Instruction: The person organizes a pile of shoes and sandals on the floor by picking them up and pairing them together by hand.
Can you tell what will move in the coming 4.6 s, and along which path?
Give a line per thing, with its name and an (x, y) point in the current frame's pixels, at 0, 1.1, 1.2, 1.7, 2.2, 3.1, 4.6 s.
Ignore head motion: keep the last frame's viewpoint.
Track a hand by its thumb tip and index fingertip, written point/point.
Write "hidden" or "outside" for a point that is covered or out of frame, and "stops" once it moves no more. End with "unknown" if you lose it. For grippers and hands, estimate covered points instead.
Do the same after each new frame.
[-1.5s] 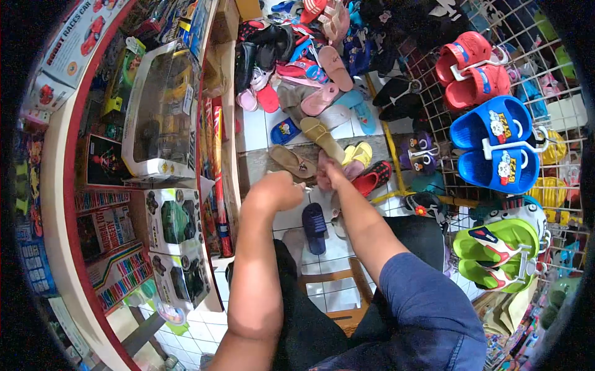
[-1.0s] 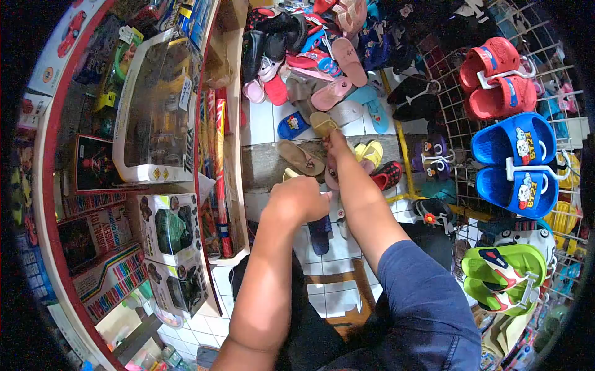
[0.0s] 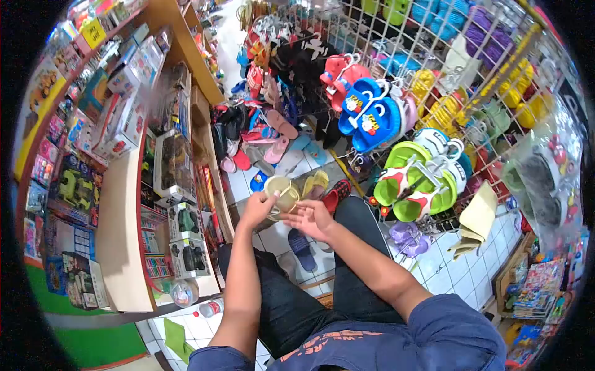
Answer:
tan slide sandal: (283, 192) (325, 176) (328, 175) (302, 199) (294, 205) (292, 220) (328, 222)
tan slide sandal: (273, 210) (301, 211) (302, 219) (291, 239) (270, 247) (264, 244) (306, 206)
white plastic shoe hanger: (278, 195) (296, 199) (297, 205) (279, 225) (267, 228) (266, 233) (323, 206)
left hand: (276, 194)/(269, 205) (298, 202)/(291, 196) (297, 205)/(287, 199) (283, 212)/(271, 202) (272, 216)/(259, 206) (259, 214)/(245, 207) (315, 222)/(300, 189)
right hand: (300, 201)/(289, 203) (325, 186)/(323, 181) (330, 185)/(328, 180) (314, 211)/(312, 198) (306, 219)/(304, 205) (308, 228)/(303, 215) (332, 205)/(331, 203)

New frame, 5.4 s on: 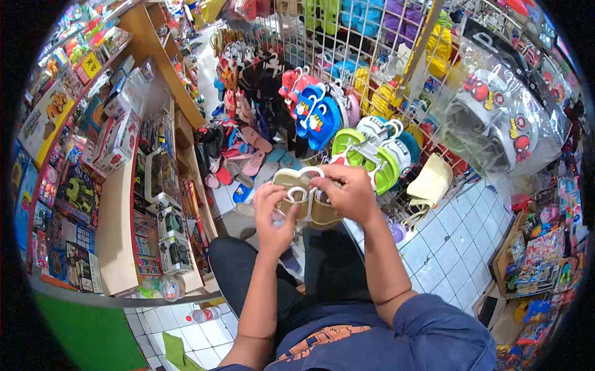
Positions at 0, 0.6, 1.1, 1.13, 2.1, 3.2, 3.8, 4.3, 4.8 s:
tan slide sandal: (324, 201) (323, 208) (255, 142) (254, 139) (265, 91) (253, 97) (268, 88) (275, 89) (274, 89)
tan slide sandal: (291, 193) (293, 196) (236, 140) (234, 137) (252, 89) (243, 96) (253, 89) (259, 89) (258, 89)
white plastic shoe hanger: (308, 190) (307, 188) (237, 123) (236, 120) (256, 78) (246, 88) (261, 75) (268, 74) (266, 74)
left hand: (298, 206)/(288, 194) (296, 207)/(285, 181) (233, 163)/(250, 156) (234, 163)/(249, 156) (237, 155)/(233, 151) (252, 155)/(248, 151) (250, 157)/(247, 154) (245, 149)/(245, 144) (247, 151)/(249, 147)
right hand: (316, 182)/(312, 173) (315, 186)/(313, 178) (249, 111)/(255, 116) (247, 105)/(252, 110) (257, 65)/(259, 68) (238, 88)/(240, 87) (269, 57)/(275, 55) (274, 57)/(278, 53) (273, 56)/(280, 52)

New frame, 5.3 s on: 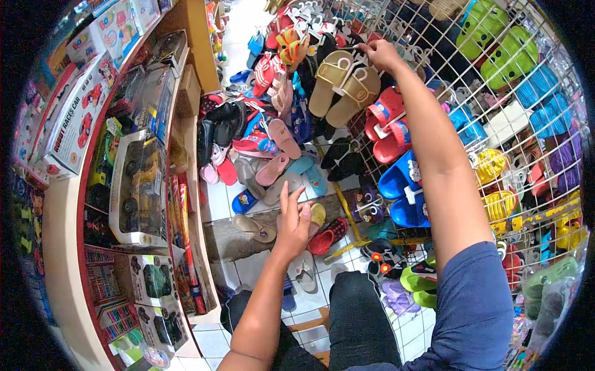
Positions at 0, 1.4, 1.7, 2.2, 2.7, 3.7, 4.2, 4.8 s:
tan slide sandal: (355, 96) (370, 86) (342, 121) stops
tan slide sandal: (330, 83) (345, 74) (323, 111) stops
black loafer: (205, 141) (205, 141) (205, 141) (205, 141) (205, 141) (218, 143) (215, 150) (215, 150)
black loafer: hidden hidden hidden hidden (234, 127) (250, 153) (263, 170) (257, 174)
left hand: (306, 206)/(302, 189) (290, 210)/(284, 192) (290, 210)/(280, 192) (298, 250)/(299, 233) (289, 235)/(279, 227) (247, 176)/(250, 166) (259, 154)/(251, 144) (263, 152)/(254, 137)
right hand: (356, 46)/(368, 55) (328, 97)/(328, 88) (274, 140)/(286, 129) (294, 228)/(298, 231) (289, 225)/(295, 224) (285, 239)/(291, 236) (284, 239)/(290, 237) (285, 235)/(292, 232)

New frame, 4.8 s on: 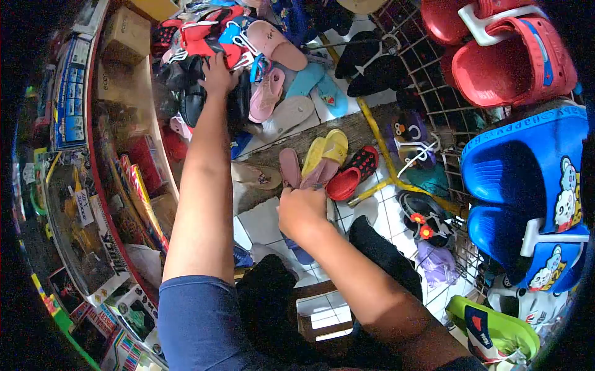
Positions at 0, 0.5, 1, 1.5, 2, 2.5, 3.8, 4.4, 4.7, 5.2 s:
black loafer: hidden (188, 118) (202, 173) (203, 214) (203, 214) (203, 214) (203, 214) (203, 214) (203, 214) (214, 198)
black loafer: (191, 97) (191, 97) (191, 97) (156, 102) (167, 151) stops
black loafer: (238, 104) (239, 122) (235, 135) stops
red and black flip-flops: (210, 39) (218, 59) (214, 91) (216, 82) (222, 87) (238, 105) (263, 155) (241, 150) (269, 160) (283, 167)
white plastic shoe hanger: hidden (183, 79) (183, 79) (183, 79) (194, 89) (209, 118) (258, 192) (201, 225) (214, 203) (238, 188)
left hand: (241, 70)/(222, 52) (234, 106)/(228, 88) (233, 139)/(231, 123) (191, 94)/(183, 73) (215, 104)/(212, 88) (237, 135)/(232, 119) (247, 200)/(241, 158) (243, 178)/(191, 138) (284, 208)/(280, 178) (231, 195)/(210, 192)
right hand: (281, 209)/(292, 200) (278, 212)/(289, 202) (275, 217)/(286, 206) (274, 217)/(286, 211) (271, 216)/(282, 207) (269, 220)/(281, 211) (264, 189)/(273, 194) (235, 197)/(234, 211) (246, 182)/(242, 191) (268, 185)/(268, 185)

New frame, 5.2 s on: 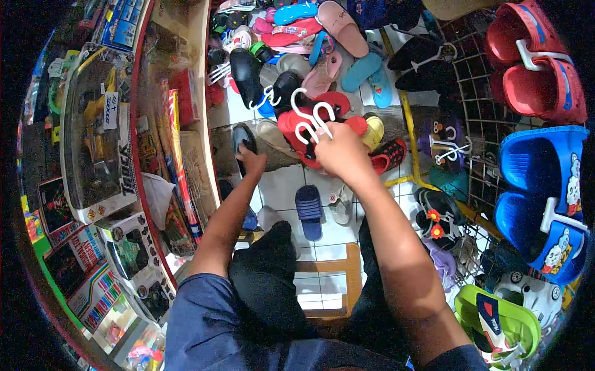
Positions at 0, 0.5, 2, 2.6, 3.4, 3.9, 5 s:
black loafer: (244, 147) (236, 100) (279, 233) (264, 244) (294, 146) (222, 214) (203, 177)
black loafer: (245, 77) (245, 77) (235, 147) (245, 154) (208, 78) (207, 98) (177, 91)
white plastic shoe hanger: (311, 119) (304, 130) (368, 87) (388, 96) (396, 85) (386, 92) (387, 98)
left hand: (258, 151)/(237, 143) (246, 105)/(228, 89) (236, 150)/(246, 144) (287, 182)/(272, 134) (282, 162)/(263, 128) (291, 142)/(265, 131) (247, 131)/(220, 109)
right hand: (321, 136)/(318, 137) (317, 147)/(317, 147) (332, 101)/(341, 127) (310, 165)/(323, 115) (368, 77)/(301, 80) (351, 91)/(325, 95) (344, 88)/(353, 113)

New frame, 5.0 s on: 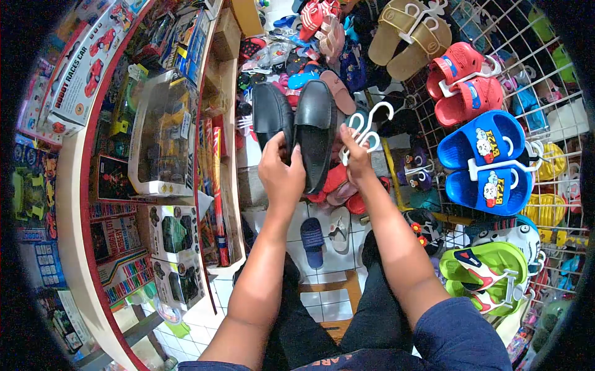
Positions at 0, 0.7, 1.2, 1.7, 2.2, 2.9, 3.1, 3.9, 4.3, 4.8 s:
black loafer: (314, 134) (323, 138) (319, 137) (354, 123) (327, 128) (335, 126) (334, 127) (318, 152) (327, 136) (335, 136)
black loafer: (271, 119) (298, 117) (299, 129) (271, 120) (286, 121) (294, 130) (293, 134) (283, 124) (273, 130) (294, 143)
white plastic shoe hanger: (363, 133) (355, 124) (359, 120) (389, 122) (370, 124) (378, 123) (375, 123) (358, 127) (380, 126) (382, 123)
left hand: (295, 148)/(282, 134) (306, 141)/(320, 140) (318, 144)/(322, 137) (294, 144)/(270, 140) (305, 141)/(294, 137) (295, 144)/(289, 141) (291, 144)/(281, 140) (306, 143)/(304, 130) (293, 138)/(286, 120) (266, 135)/(259, 117)
right hand: (342, 129)/(346, 142) (333, 145)/(324, 132) (340, 125)/(341, 138) (377, 117)/(346, 118) (344, 129)/(340, 118) (350, 124)/(355, 133) (350, 124)/(352, 131) (336, 137)/(332, 140) (343, 126)/(361, 138) (348, 123)/(360, 135)

